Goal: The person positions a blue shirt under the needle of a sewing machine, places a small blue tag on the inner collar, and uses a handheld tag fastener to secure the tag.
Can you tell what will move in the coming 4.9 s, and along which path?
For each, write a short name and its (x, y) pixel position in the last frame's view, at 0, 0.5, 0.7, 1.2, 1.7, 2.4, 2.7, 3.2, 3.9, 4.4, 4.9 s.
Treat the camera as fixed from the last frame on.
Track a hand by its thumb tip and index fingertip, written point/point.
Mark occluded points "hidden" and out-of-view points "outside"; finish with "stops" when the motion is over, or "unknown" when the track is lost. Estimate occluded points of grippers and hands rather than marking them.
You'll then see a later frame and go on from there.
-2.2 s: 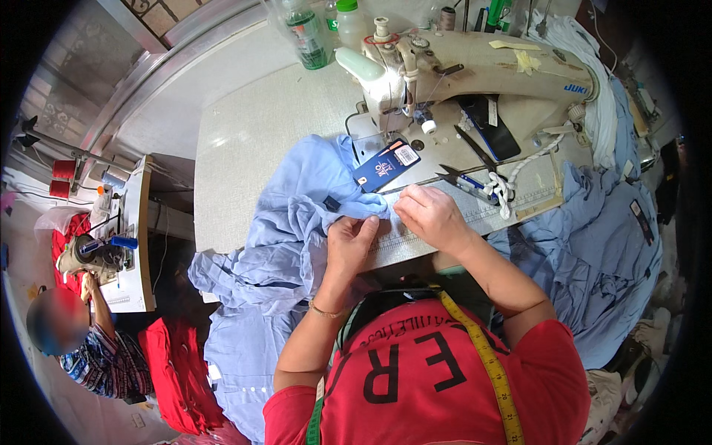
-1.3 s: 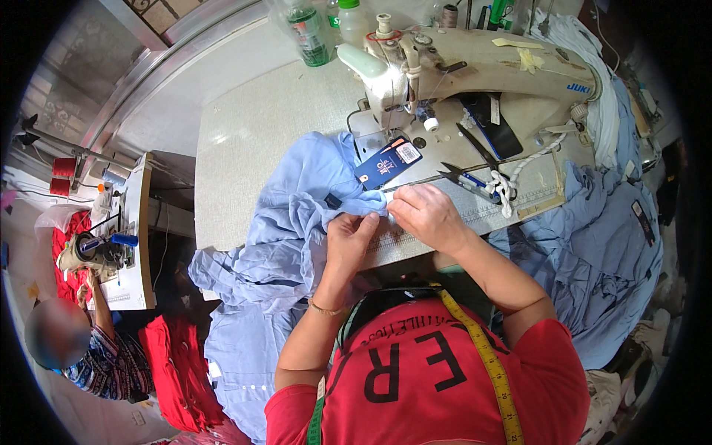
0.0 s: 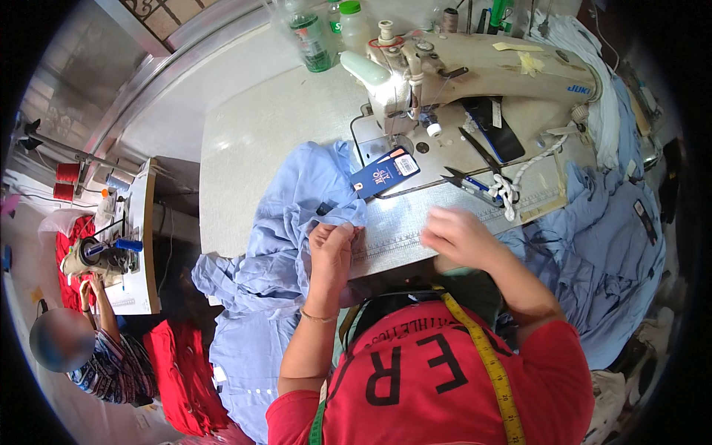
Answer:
left hand: (347, 227)/(349, 229) (364, 227)/(370, 226) (361, 225)/(369, 224) (373, 200)/(370, 191) (370, 202)/(373, 202) (369, 206)/(369, 207) (368, 207)/(368, 208) (369, 205)/(370, 208) (368, 209)/(372, 205) (374, 209)/(374, 207) (383, 210)/(380, 206)
right hand: (428, 241)/(434, 238) (470, 269)/(471, 255) (386, 227)/(382, 212) (386, 197)/(374, 184) (383, 200)/(380, 188) (384, 203)/(386, 199) (391, 198)/(394, 195) (388, 210)/(387, 206) (471, 283)/(472, 276) (416, 232)/(418, 226) (390, 200)/(389, 205)

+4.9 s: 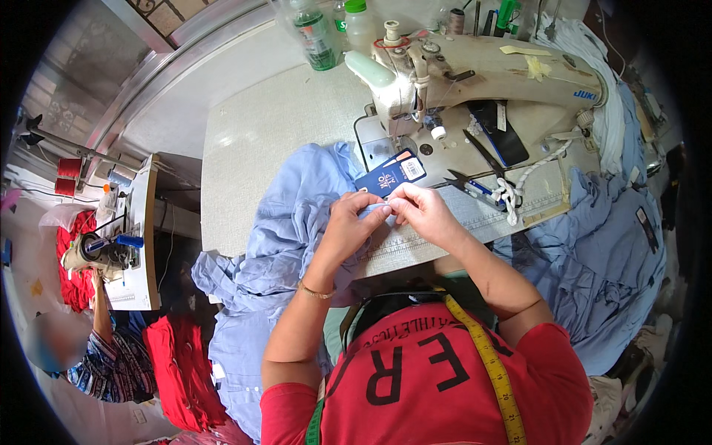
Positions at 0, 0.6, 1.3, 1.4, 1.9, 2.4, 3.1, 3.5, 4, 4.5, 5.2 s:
dark blue hang tag: (389, 177) (406, 177) stops
black thread snips: (469, 184) (463, 183) (412, 190) (410, 189) (408, 190) (408, 189) (413, 191) (413, 191) (414, 184) (410, 194) (408, 193)
left hand: (386, 211)/(382, 207) (386, 190)/(389, 197) stops
right hand: (393, 201)/(391, 206) (470, 192)/(462, 178) (409, 198)/(408, 186) (409, 199)/(408, 186) (409, 200)/(409, 188) (410, 200)/(409, 189) (404, 202)/(402, 193) (402, 198)/(402, 188) (402, 189)/(404, 178) (405, 202)/(406, 190) (406, 202)/(407, 190)

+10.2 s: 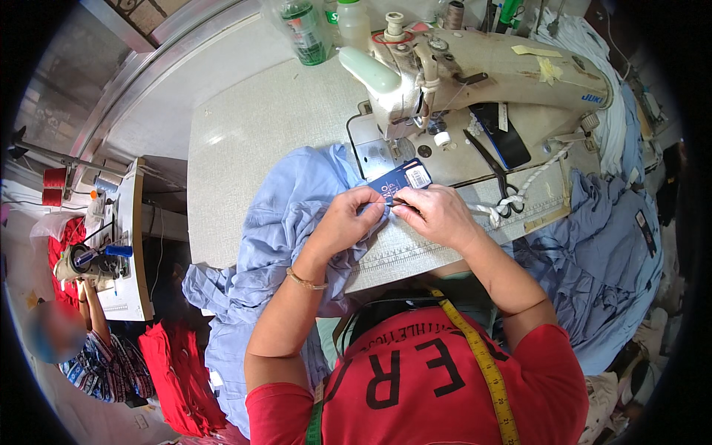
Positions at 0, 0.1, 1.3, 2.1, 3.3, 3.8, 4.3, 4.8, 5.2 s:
black thread snips: (407, 205) (407, 205) (410, 207) (407, 208) (410, 209) (415, 209) (405, 206) (414, 238) (405, 199)
right hand: (398, 212)/(403, 200) (399, 213)/(402, 199) (404, 212)/(402, 198) (407, 215)/(407, 203) (405, 216)/(404, 202) (403, 216)/(403, 205) (398, 212)/(405, 205) (405, 260)/(403, 254) (394, 209)/(397, 196)

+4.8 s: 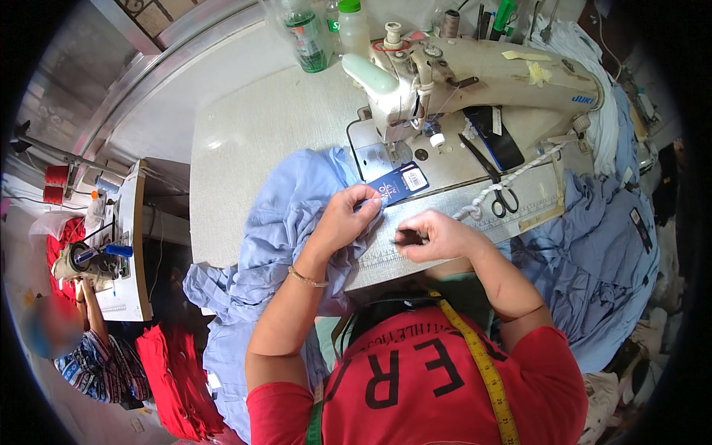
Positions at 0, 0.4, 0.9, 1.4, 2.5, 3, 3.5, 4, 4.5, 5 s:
black thread snips: (412, 237) (403, 200) (413, 188) (403, 200) (406, 219) (404, 220) (400, 223) (399, 223) (404, 224) (414, 212)
left hand: (380, 202)/(378, 204) (383, 205)/(381, 206) (383, 208)/(381, 209) (382, 205)/(377, 200) (370, 214)/(380, 224) stops
right hand: (403, 258)/(401, 252) (393, 209)/(395, 197) (398, 197)/(404, 190) (394, 210)/(395, 198) (398, 225)/(397, 214) (398, 225)/(398, 214) (392, 226)/(395, 218) (389, 226)/(388, 217) (393, 230)/(391, 218) (401, 226)/(397, 217)

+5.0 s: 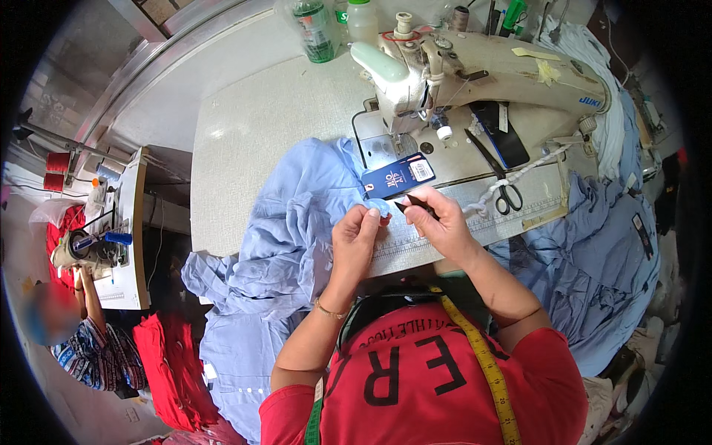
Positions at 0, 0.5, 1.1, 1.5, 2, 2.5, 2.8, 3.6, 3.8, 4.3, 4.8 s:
black thread snips: (418, 205) (413, 215) (411, 216) (411, 216) (408, 218) (419, 211) (404, 208) (405, 245) (409, 232) (407, 214) (404, 214)
right hand: (405, 219)/(402, 210) (404, 220)/(403, 210) (403, 220)/(406, 212) (399, 222)/(397, 214) (395, 223)/(394, 214) (400, 226)/(404, 211) (391, 220)/(397, 205) (390, 258)/(391, 247) (398, 243)/(402, 232) (395, 225)/(404, 213) (395, 221)/(404, 214)

